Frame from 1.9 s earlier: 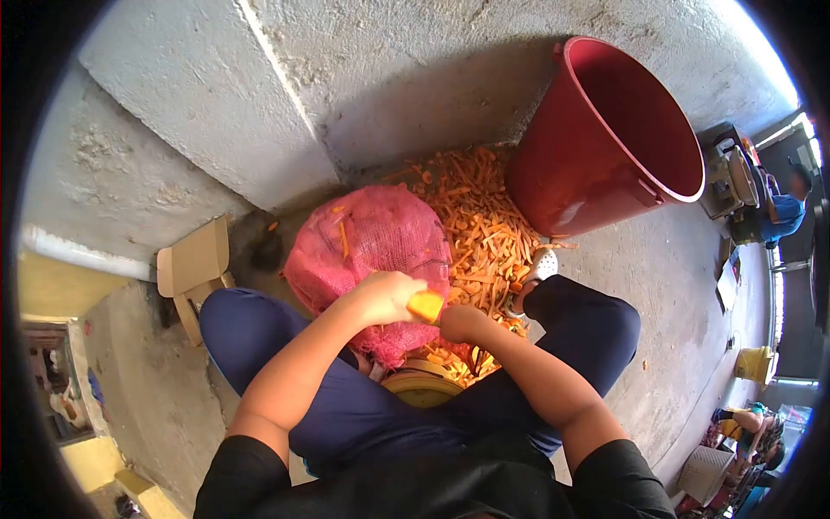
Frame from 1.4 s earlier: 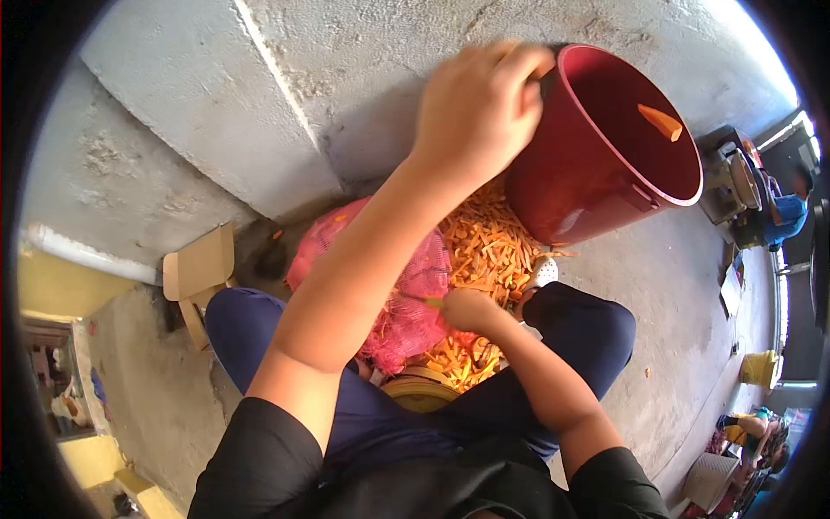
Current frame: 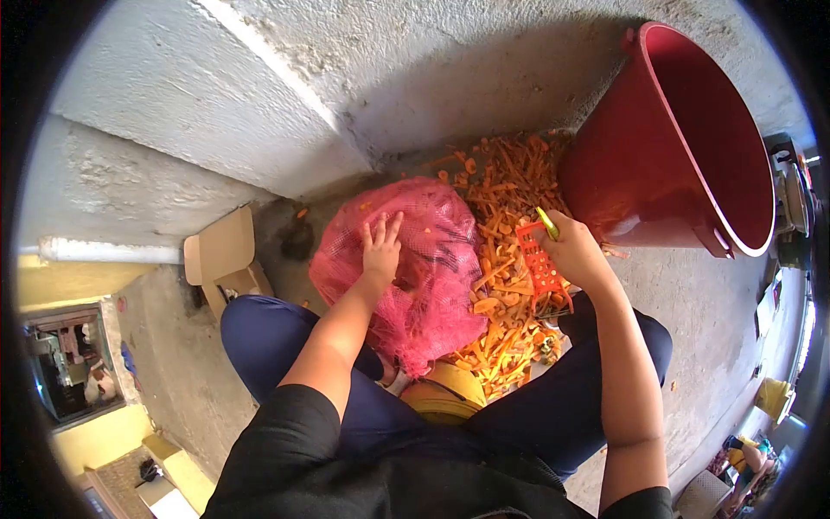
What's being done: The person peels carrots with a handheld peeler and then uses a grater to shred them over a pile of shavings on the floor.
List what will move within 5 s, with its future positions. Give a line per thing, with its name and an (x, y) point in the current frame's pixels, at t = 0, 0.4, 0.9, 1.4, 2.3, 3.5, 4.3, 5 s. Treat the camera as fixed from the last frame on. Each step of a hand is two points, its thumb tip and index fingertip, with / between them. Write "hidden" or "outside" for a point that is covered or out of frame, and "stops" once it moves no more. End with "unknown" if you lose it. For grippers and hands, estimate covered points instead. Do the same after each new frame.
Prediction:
carrot: hidden hidden hidden hidden (397, 358) (435, 375) (429, 363) (445, 386)
knife with yellow-green handle: (546, 222) (542, 223) (533, 218) (523, 222) (537, 221) (486, 337) (551, 299) (590, 264)
orange plastic grater-peeler: (542, 263) (540, 264) (529, 259) (523, 262) (525, 266) (441, 359) (475, 332) (542, 274)
left hand: (394, 252)/(393, 244) (398, 252)/(396, 244) (406, 275)/(405, 274) (394, 259)/(393, 250) (381, 375)/(403, 328) (423, 341)/(451, 340) (418, 338)/(447, 348) (434, 362)/(465, 372)
right hand: (537, 233)/(548, 232) (535, 235)/(545, 231) (524, 230)/(534, 225) (515, 233)/(528, 231) (517, 237)/(522, 236) (451, 333)/(461, 326) (495, 301)/(499, 291) (567, 251)/(571, 250)

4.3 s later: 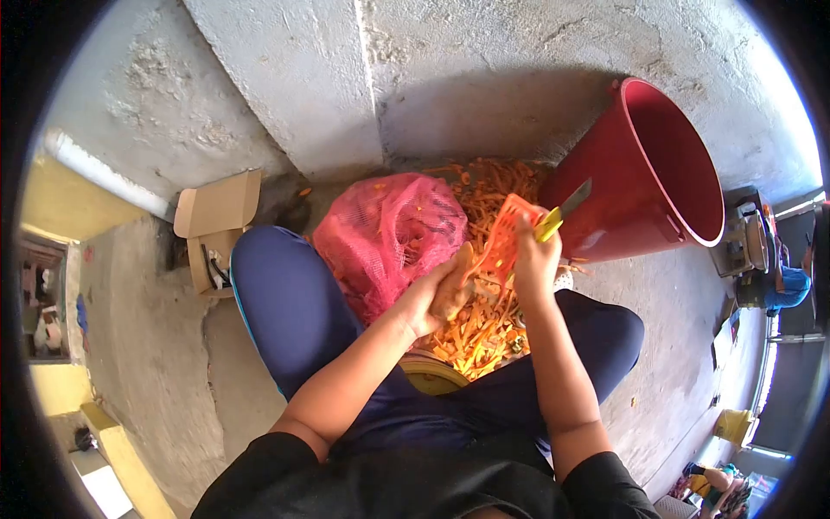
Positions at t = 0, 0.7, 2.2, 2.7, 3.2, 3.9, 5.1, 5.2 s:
carrot: (453, 284) (466, 305) (455, 315) (456, 303) (458, 316) (452, 315) (460, 312) (461, 309)
knife with yellow-green handle: (560, 214) (580, 213) (512, 249) (565, 216) (529, 241) (513, 250) (557, 225) (580, 215)
orange plastic grater-peeler: (503, 243) (545, 220) (471, 275) (511, 241) (485, 265) (469, 276) (514, 240) (544, 222)
left hand: (447, 258)/(470, 271) (461, 279)/(483, 293) (449, 265)/(472, 270) (455, 269)/(477, 281) (461, 270)/(480, 288) (451, 259)/(476, 266) (465, 280)/(483, 298) (462, 277)/(481, 296)
right hand: (522, 214)/(523, 211) (564, 200)/(565, 204) (482, 247)/(490, 242) (529, 214)/(530, 216) (503, 236)/(508, 237) (483, 247)/(489, 242) (535, 216)/(537, 218) (562, 202)/(565, 208)

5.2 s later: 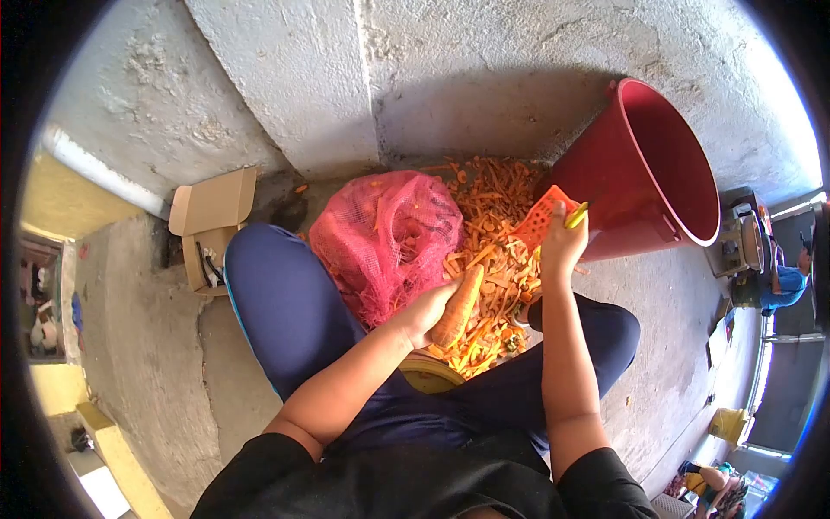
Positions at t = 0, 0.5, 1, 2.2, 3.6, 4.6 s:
carrot: (458, 308) (447, 316) (453, 295) (441, 272) (465, 325) (450, 278)
knife with yellow-green handle: (577, 214) (508, 256) (580, 217) (483, 270) (455, 274) (499, 251)
orange plastic grater-peeler: (541, 221) (466, 277) (528, 233) (492, 307) (479, 335) (476, 307)
left hand: (459, 275)/(478, 294) (449, 268)/(471, 274) (451, 268)/(471, 284) (456, 290)/(453, 264) (474, 347)/(468, 334) (445, 302)/(442, 278)
right hand: (560, 201)/(562, 207) (482, 249)/(489, 244) (550, 211)/(547, 212) (477, 283)/(481, 276) (456, 290)/(468, 288) (478, 265)/(471, 265)

